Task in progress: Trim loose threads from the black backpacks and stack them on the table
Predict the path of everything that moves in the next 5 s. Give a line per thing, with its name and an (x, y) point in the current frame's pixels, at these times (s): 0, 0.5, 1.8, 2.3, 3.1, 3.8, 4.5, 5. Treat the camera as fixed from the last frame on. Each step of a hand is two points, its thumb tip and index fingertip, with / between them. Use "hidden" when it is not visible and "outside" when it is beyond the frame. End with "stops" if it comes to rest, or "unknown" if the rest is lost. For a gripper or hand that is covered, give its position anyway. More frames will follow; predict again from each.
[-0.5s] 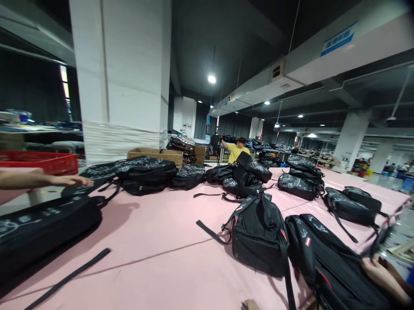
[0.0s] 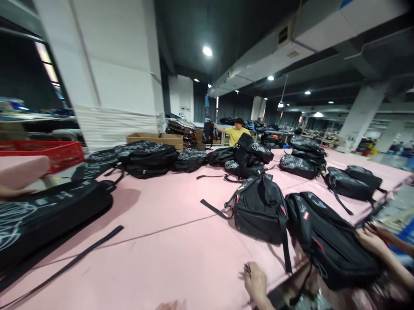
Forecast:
black backpack with white scribble print: (259, 208) (259, 208) (198, 300) (199, 306) (198, 303) (198, 296) (200, 290) (202, 287)
small black thread snips: (248, 270) (249, 263) outside outside outside outside outside outside
right hand: (248, 273)/(244, 269) (252, 260)/(246, 256) outside outside outside outside outside outside

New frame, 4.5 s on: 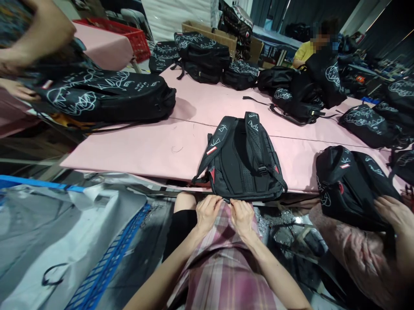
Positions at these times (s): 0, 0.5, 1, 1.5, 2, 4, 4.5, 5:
black backpack with white scribble print: (243, 159) (244, 160) (245, 160) (245, 160) (246, 160) (227, 175) (232, 178) (220, 195)
small black thread snips: (228, 201) (237, 205) (243, 202) (244, 202) (243, 202) (294, 213) (273, 213) (244, 207)
left hand: (220, 201)/(220, 201) (224, 210)/(219, 221) (236, 197)/(237, 195) (236, 194)/(237, 198) (237, 194)/(236, 199) (153, 201)/(162, 201) (196, 206)/(198, 196) (188, 238)/(181, 223)
right hand: (231, 205)/(230, 202) (241, 209)/(239, 205) (247, 205)/(245, 201) (248, 205)/(246, 201) (246, 204)/(244, 201) (289, 210)/(283, 208) (269, 213)/(266, 208) (249, 206)/(243, 198)

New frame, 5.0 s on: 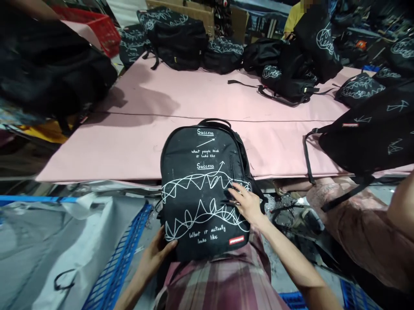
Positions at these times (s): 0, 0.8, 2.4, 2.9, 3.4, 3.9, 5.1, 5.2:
black backpack with white scribble print: (206, 191) (210, 188) (202, 190) (210, 186) (209, 187) (210, 187) (215, 182) (216, 180)
small black thread snips: (232, 201) hidden (258, 151) (258, 151) (256, 153) (263, 158) (252, 158) (258, 156)
left hand: (175, 238)/(170, 223) (239, 176)/(228, 169) (224, 183)/(224, 189) (220, 168)/(222, 167) (231, 163)/(231, 164) (228, 162)/(228, 165) (229, 159)/(226, 167) (226, 154)/(223, 165)
right hand: (236, 199)/(229, 192) (243, 206)/(239, 209) unknown

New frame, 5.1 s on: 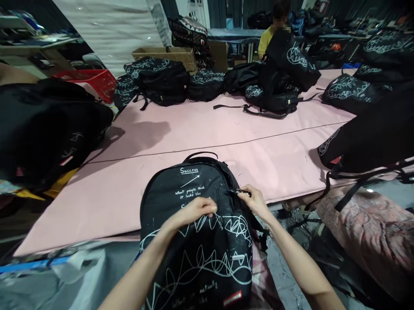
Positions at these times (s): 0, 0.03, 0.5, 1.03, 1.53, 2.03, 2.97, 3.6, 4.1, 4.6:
black backpack with white scribble print: (197, 234) (197, 233) (190, 254) (178, 295) (193, 267) (194, 258) (204, 260) (203, 253) (194, 251) (195, 247)
small black thread snips: (239, 191) (246, 188) (272, 204) (243, 185) outside (236, 296) (232, 234) (217, 218) (216, 215) (231, 207)
left hand: (212, 200)/(211, 209) (207, 197)/(206, 208) (159, 177)/(164, 181) (139, 213)/(146, 207) (124, 293)/(133, 293) (120, 285)/(135, 285) (211, 241)/(211, 247) (172, 221)/(178, 215) (193, 204)/(200, 200) unknown
right hand: (240, 194)/(240, 192) (245, 192)/(244, 191) (267, 209)/(266, 208) (230, 191)/(229, 189) (240, 300)/outside (233, 292)/(237, 298) (230, 232)/(224, 231) (218, 217)/(219, 213) (218, 214)/(215, 212) (239, 207)/(231, 201)

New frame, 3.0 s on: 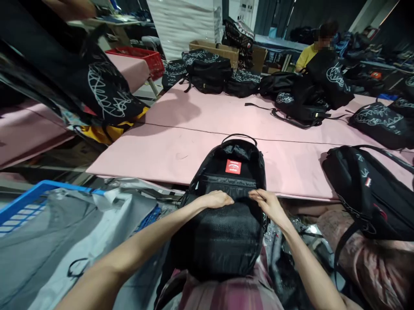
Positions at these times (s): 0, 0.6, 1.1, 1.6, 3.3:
black backpack with white scribble print: (228, 211) (222, 212) (217, 207) (222, 201) (231, 204)
small black thread snips: (256, 196) (238, 190) (237, 187) (253, 182) (278, 202)
left hand: (232, 203)/(230, 208) (202, 181)/(205, 179) (222, 173)/(226, 173) unknown
right hand: (253, 195)/(248, 195) (238, 189)/(238, 188) (239, 187)/(236, 186) (259, 184)/(253, 178) (273, 199)/(271, 203)

